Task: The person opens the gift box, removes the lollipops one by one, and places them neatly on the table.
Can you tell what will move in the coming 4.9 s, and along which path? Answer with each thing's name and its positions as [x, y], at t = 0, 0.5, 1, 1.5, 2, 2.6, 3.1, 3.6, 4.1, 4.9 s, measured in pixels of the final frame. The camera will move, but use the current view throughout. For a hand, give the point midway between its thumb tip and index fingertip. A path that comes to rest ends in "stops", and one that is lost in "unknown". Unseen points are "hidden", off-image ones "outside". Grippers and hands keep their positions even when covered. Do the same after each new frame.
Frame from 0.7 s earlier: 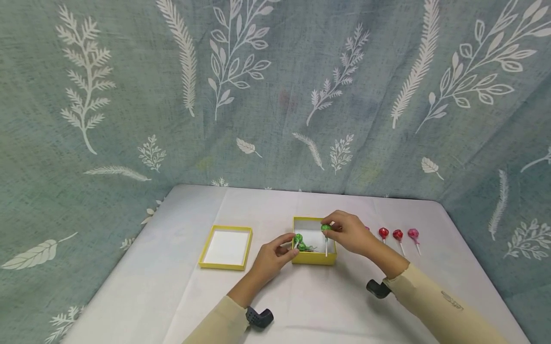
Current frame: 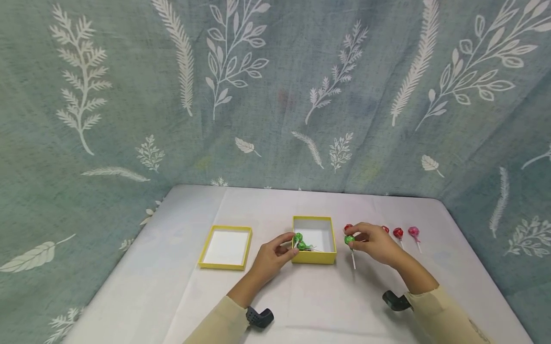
green lollipop: [350, 244] [351, 256] [357, 262] stops
right hand: [334, 239] [337, 251] [342, 258] [344, 259] [345, 257] [333, 245] [312, 237] [295, 231] [285, 233] [286, 235]

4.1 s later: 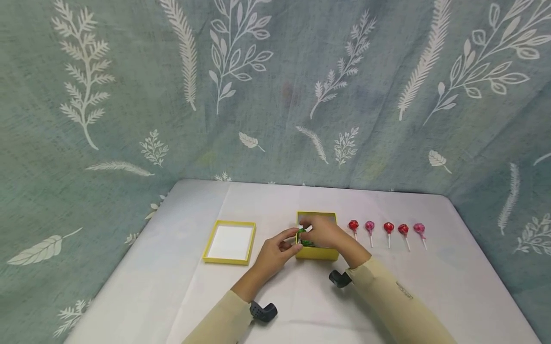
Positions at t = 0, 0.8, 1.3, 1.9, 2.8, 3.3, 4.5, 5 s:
green lollipop: [302, 233] [303, 229] [309, 216] [311, 218] [329, 218] [346, 232] [377, 258] [377, 261]
right hand: [289, 229] [289, 231] [295, 213] [298, 214] [315, 214] [332, 227] [362, 253] [362, 256]

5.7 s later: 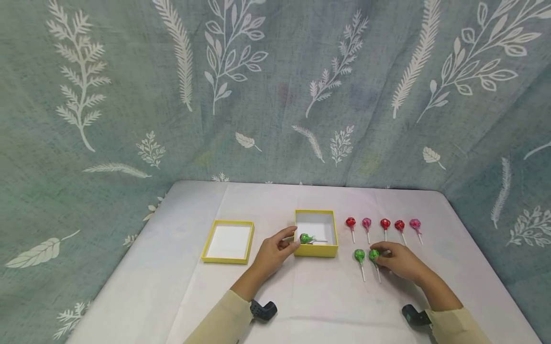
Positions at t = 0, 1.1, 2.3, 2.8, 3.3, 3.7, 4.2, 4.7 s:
right hand: [361, 254] [357, 247] [292, 232] [291, 239] [289, 239] [292, 229] [291, 236] [294, 232]

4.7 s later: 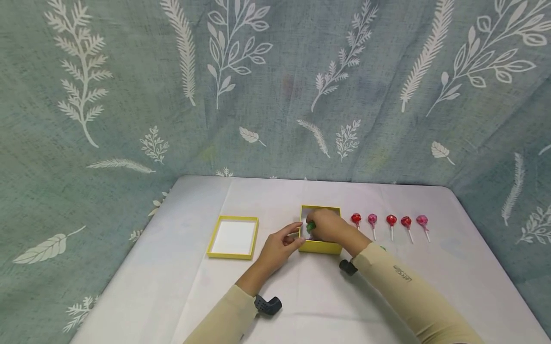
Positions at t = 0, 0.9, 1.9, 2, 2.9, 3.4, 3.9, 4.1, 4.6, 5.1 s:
green lollipop: [311, 226] [324, 220] [344, 230] [345, 232] [369, 252] [386, 256] [396, 256] stops
right hand: [298, 228] [309, 220] [329, 226] [331, 229] [354, 248] [370, 252] [380, 251] [382, 253] stops

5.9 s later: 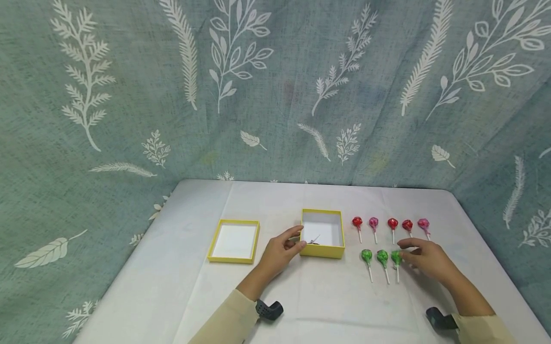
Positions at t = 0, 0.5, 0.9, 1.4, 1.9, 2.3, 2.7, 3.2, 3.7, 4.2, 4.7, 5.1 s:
purple lollipop: hidden hidden hidden hidden hidden hidden hidden hidden [308, 239] [311, 234] [314, 229] [313, 229]
right hand: [386, 250] [370, 229] [344, 221] [317, 225] [303, 235] [297, 238] [296, 242] [295, 242] [296, 240] [300, 226] [302, 230] [304, 230]

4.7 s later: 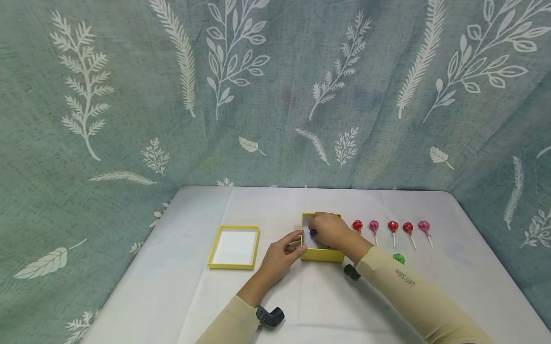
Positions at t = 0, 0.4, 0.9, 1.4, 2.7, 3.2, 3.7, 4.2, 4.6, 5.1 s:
purple lollipop: [313, 233] [312, 233] [312, 232] [313, 226] [344, 228] [354, 234] [374, 239] [382, 240] [390, 242] [401, 243]
right hand: [302, 235] [304, 234] [298, 233] [298, 227] [326, 226] [338, 231] [356, 234] [366, 235] [374, 237] [385, 238]

